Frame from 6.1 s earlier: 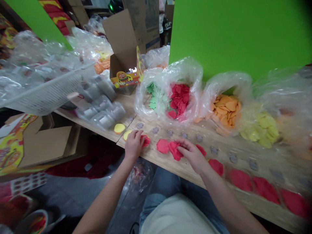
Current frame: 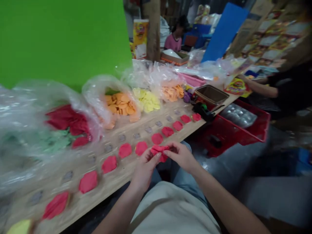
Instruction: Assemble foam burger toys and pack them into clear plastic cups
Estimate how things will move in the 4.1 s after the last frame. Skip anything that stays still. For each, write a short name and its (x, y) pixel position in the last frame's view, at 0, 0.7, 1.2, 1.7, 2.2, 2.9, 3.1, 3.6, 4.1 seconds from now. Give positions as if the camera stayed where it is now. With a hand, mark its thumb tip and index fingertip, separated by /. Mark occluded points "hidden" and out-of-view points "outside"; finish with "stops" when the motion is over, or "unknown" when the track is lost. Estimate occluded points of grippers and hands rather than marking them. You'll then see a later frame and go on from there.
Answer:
red foam slice: (160, 152) (144, 163) (133, 175) (66, 209) (30, 229) (39, 225) stops
left hand: (163, 154)/(163, 150) (136, 167)/(137, 163) (116, 183)/(118, 174) outside/(25, 231) outside outside outside outside/(15, 226) outside
right hand: (165, 152)/(165, 150) (142, 161)/(141, 159) (122, 177)/(121, 172) (38, 219)/(39, 216) outside (33, 226)/outside (75, 195)/(53, 208) (98, 171)/(84, 177) (73, 149)/(73, 145)

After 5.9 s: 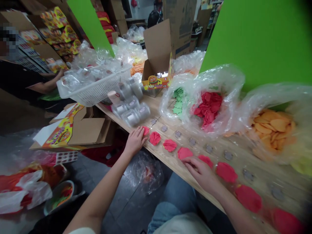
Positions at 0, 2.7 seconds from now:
left hand: (147, 138)/(145, 129) (189, 95)/(187, 95)
right hand: (186, 164)/(182, 163) (204, 108)/(199, 107)

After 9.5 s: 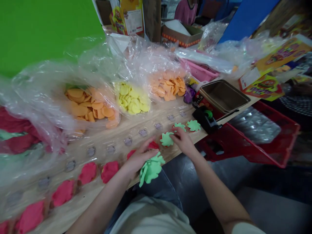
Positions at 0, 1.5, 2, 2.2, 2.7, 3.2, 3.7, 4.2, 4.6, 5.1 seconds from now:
bunch of green foam lettuce: (151, 168) (156, 166) (139, 171) (131, 172) (137, 186) (135, 187) (135, 185) (137, 189) (136, 182) (134, 183)
green foam lettuce leaf: hidden hidden (154, 148) (154, 144) (152, 145) (151, 146) (156, 139) (153, 147) stops
left hand: (159, 150)/(156, 139) (156, 148)/(160, 147) (142, 151)/(145, 149) (136, 154)/(139, 151) (147, 167)/(145, 146) (146, 169)/(143, 146) (146, 168)/(139, 144) (149, 175)/(147, 147) (147, 171)/(149, 145) (148, 175)/(151, 146)
right hand: (172, 135)/(172, 131) (173, 150)/(168, 142) (154, 137)/(154, 140) (155, 142)/(155, 135) (153, 148)/(152, 137) (155, 155)/(152, 150) (157, 150)/(155, 144) (160, 161)/(154, 151) (164, 158)/(157, 148) (160, 164)/(151, 155)

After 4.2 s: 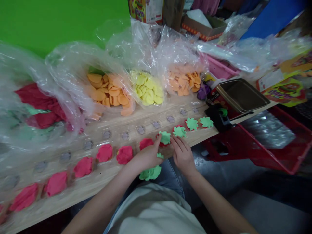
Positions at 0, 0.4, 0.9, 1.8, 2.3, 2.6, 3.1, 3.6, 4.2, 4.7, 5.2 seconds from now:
bunch of green foam lettuce: (151, 172) (150, 165) (149, 165) (157, 166) (130, 178) (127, 179) (124, 174) (126, 191) (124, 198) (113, 170) (93, 179)
green foam lettuce leaf: hidden hidden hidden hidden (141, 153) (138, 155) (151, 136) (144, 150) (142, 149) stops
left hand: (163, 160)/(160, 135) (161, 157)/(163, 134) (162, 160)/(165, 134) (160, 143)/(163, 144) (137, 154)/(142, 149) (135, 158)/(138, 155) (132, 153)/(135, 148) (140, 169)/(142, 148) (139, 177)/(142, 156) (110, 157)/(118, 149) (97, 175)/(103, 160)
right hand: (173, 149)/(167, 139) (176, 148)/(171, 137) (172, 153)/(164, 143) (175, 148)/(171, 142) (146, 156)/(142, 150) (140, 148)/(143, 149) (151, 141)/(151, 138) (153, 162)/(148, 151) (153, 164)/(146, 152) (119, 164)/(121, 160) (129, 159)/(124, 154)

